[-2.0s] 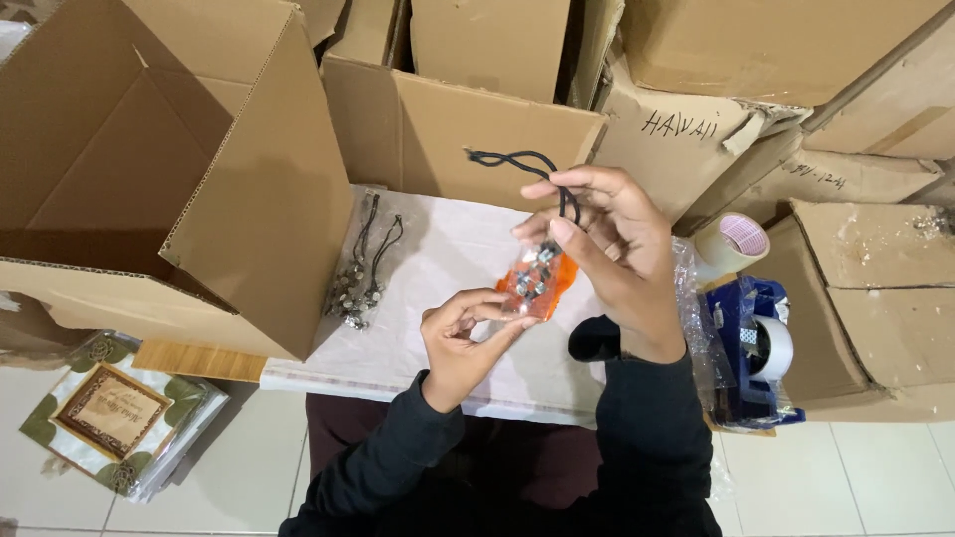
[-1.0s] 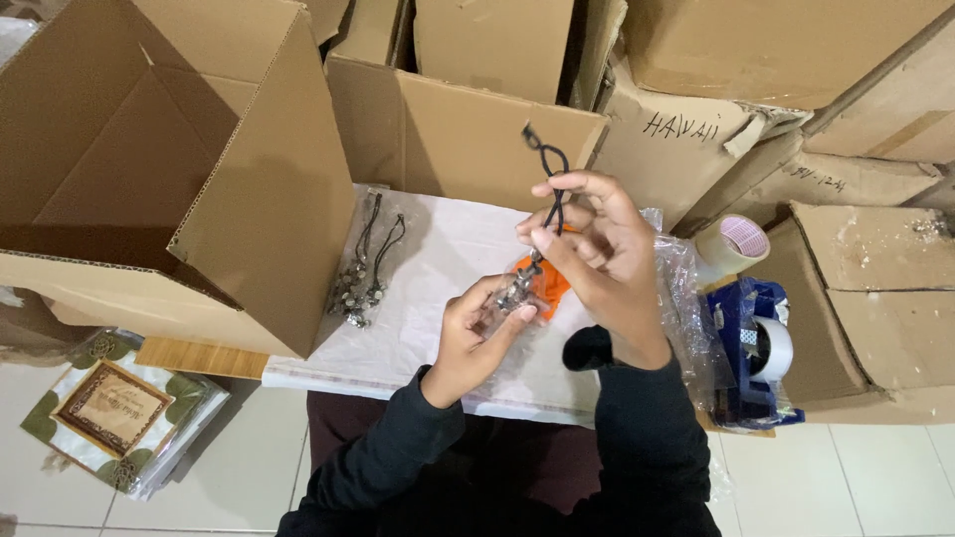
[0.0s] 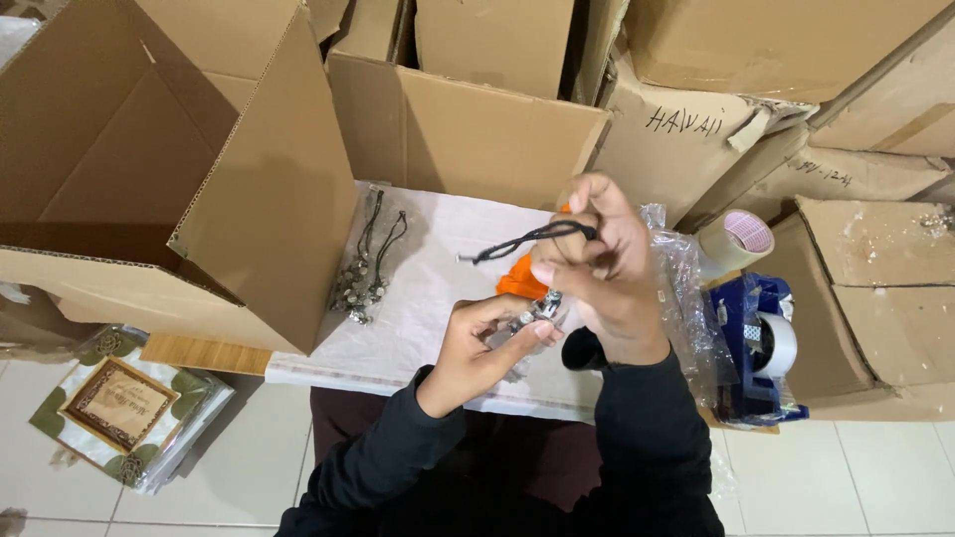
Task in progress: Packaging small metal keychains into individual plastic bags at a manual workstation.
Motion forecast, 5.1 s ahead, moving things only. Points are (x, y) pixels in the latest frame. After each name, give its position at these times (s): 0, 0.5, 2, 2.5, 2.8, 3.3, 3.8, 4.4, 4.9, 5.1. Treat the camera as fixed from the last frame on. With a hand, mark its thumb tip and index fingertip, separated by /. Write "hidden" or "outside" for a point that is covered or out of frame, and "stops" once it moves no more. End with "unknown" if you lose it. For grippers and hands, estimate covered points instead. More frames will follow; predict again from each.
metal charm keychain with black cord: (558, 280) (568, 309) (549, 286) (551, 283) (548, 255) (566, 253) (578, 234) (562, 254) (557, 265) (558, 265)
small clear plastic bag: (519, 340) (521, 342) (510, 335) (504, 321) (497, 315) (516, 303) (519, 315) (531, 306) stops
left hand: (553, 329)/(553, 327) (554, 340)/(552, 333) (547, 317)/(541, 297) (547, 297)/(540, 247) (531, 303)/(534, 273) (546, 314)/(551, 295) (563, 286)/(576, 275) (563, 269)/(588, 268) (565, 262)/(597, 268) (560, 260)/(600, 262)
right hand: (539, 265)/(566, 211) (658, 215)/(604, 277) (540, 300)/(533, 290) (534, 297)/(538, 294) (542, 259)/(538, 249) (557, 239)/(554, 239) (569, 203)/(560, 225) (577, 235)/(567, 230) (565, 246)/(565, 238) (580, 235)/(575, 227)

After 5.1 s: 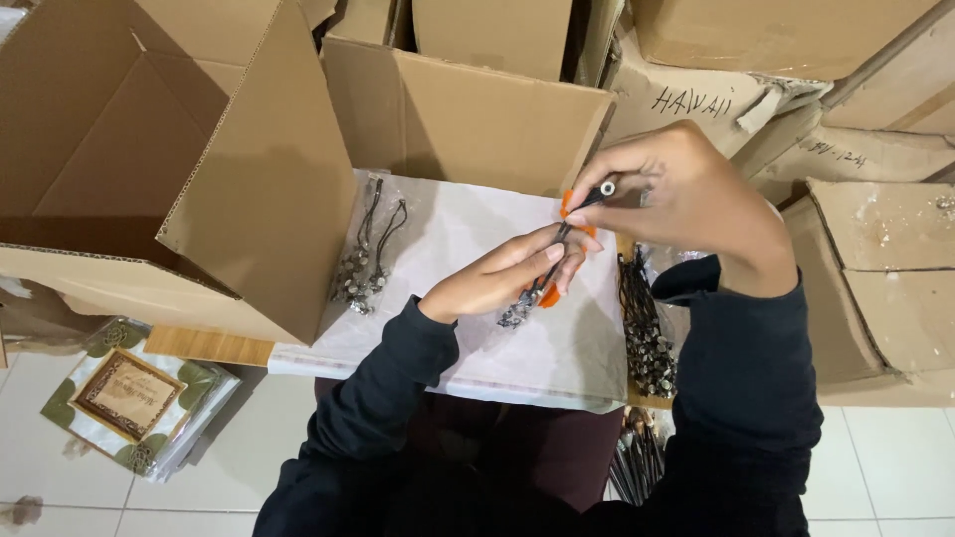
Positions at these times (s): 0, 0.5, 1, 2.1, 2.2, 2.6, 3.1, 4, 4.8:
metal charm keychain with black cord: (555, 251) (543, 264) (537, 266) (517, 251) (518, 251) (547, 209) (543, 233) (517, 260) (510, 256)
small clear plastic bag: (530, 289) (528, 279) (525, 277) (517, 251) (518, 251) (544, 209) (538, 230) (524, 243) (509, 242)
left hand: (557, 246)/(599, 247) (564, 242)/(586, 257) (556, 230)/(591, 223) (549, 228)/(576, 211) (549, 228)/(573, 215) (553, 266)/(557, 181) (516, 274)/(517, 211) (528, 266)/(530, 262) (504, 246)/(482, 213)
right hand: (577, 219)/(572, 212) (569, 229)/(567, 226) (550, 222)/(552, 222) (551, 220)/(551, 209) (545, 221)/(554, 216) (564, 187)/(574, 182) (598, 165)/(597, 178) (570, 172)/(573, 177) (530, 220)/(543, 224)

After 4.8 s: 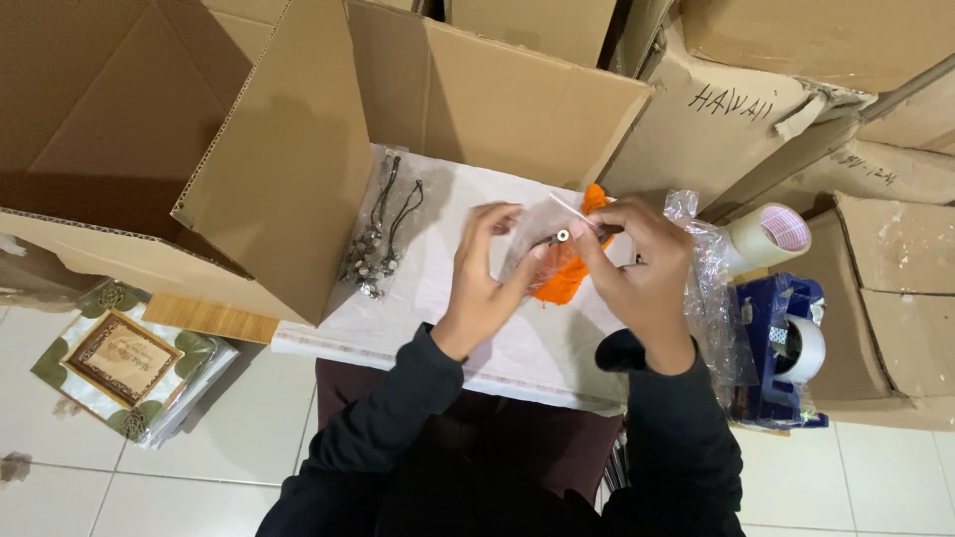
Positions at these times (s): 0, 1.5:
metal charm keychain with black cord: (545, 257) (507, 241)
small clear plastic bag: (545, 242) (506, 214)
left hand: (538, 245)/(517, 207) (498, 171)/(499, 157)
right hand: (570, 220)/(584, 226) (515, 187)/(507, 197)

